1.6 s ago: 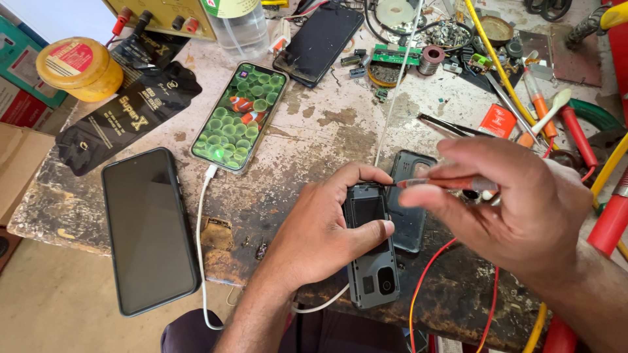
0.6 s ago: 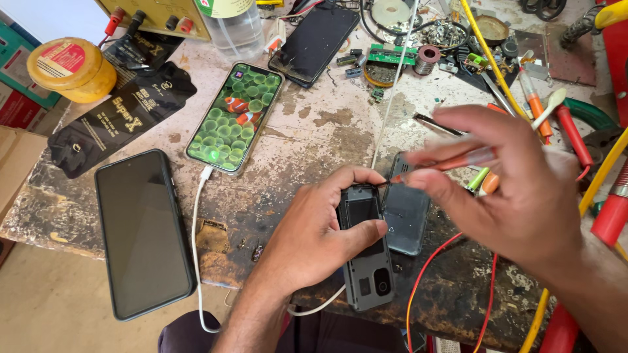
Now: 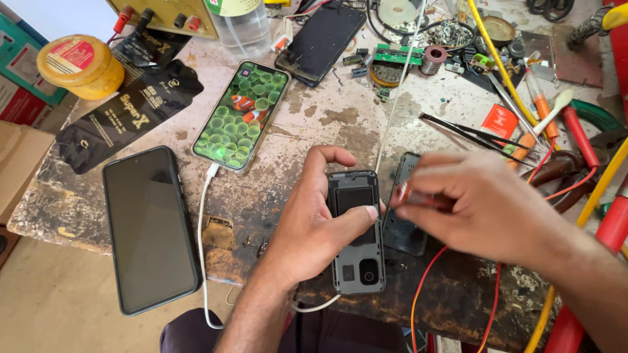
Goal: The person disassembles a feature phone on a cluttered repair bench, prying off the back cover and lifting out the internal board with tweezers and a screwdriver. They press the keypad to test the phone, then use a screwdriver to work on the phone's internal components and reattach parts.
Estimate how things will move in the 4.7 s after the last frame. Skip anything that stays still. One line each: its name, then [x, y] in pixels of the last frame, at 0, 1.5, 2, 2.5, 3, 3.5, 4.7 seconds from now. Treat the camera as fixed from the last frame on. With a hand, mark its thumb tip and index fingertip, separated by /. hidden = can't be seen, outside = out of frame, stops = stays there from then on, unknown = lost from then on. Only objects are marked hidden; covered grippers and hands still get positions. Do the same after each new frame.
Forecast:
gray feature phone: [355, 232] [371, 223] [361, 229] [364, 230] [366, 234] [364, 232] [360, 226]
orange precision screwdriver: [422, 199] [430, 189] [426, 191] [430, 186] [425, 194] [432, 185] [455, 150]
left hand: [369, 212]/[352, 162] [372, 202]/[356, 168] [356, 204]/[347, 172] [361, 205]/[349, 173] [367, 211]/[355, 182] [366, 206]/[354, 177] [357, 197]/[341, 154]
right hand: [412, 212]/[412, 202] [388, 204]/[386, 188] [382, 212]/[387, 196] [385, 210]/[392, 197] [382, 213]/[380, 200] [386, 216]/[395, 193] [481, 125]/[505, 97]

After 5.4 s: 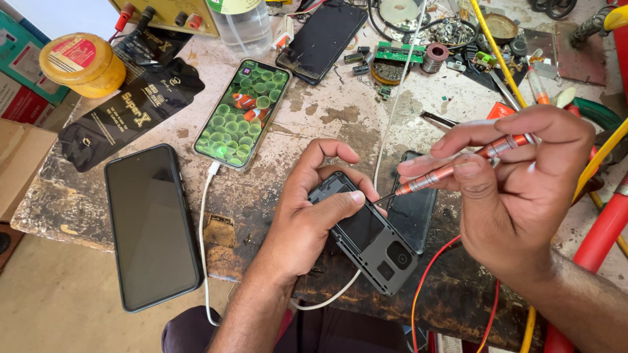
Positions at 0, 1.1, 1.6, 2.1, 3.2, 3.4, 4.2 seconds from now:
gray feature phone: [363, 231] [366, 233] [365, 233] [365, 234] [372, 231] [369, 234] [364, 197]
orange precision screwdriver: [456, 169] [432, 191] [431, 190] [430, 192] [405, 192] [416, 182] [432, 166]
left hand: [357, 199]/[354, 157] [359, 201]/[360, 172] [359, 200]/[361, 181] [358, 202]/[359, 189] [360, 208]/[328, 148] [374, 201]/[329, 146] [358, 181]/[349, 173]
right hand: [466, 158]/[497, 127] [404, 203]/[423, 149] [406, 196]/[421, 138] [404, 202]/[412, 158] [376, 211]/[374, 168] [383, 198]/[379, 164] [412, 192]/[414, 169]

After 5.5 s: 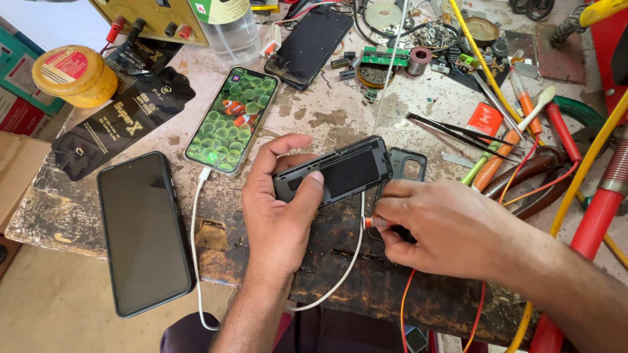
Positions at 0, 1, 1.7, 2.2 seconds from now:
gray feature phone: [334, 174] [385, 217] [383, 214] [373, 195]
orange precision screwdriver: [385, 223] [407, 178] [418, 165] [447, 124]
left hand: [316, 177]/[307, 143] [355, 202]/[365, 165] [355, 201]/[366, 172] [343, 186]/[356, 170]
right hand: [393, 239]/[393, 226] [384, 199]/[383, 190] [392, 188]/[383, 171] [426, 141]/[415, 137]

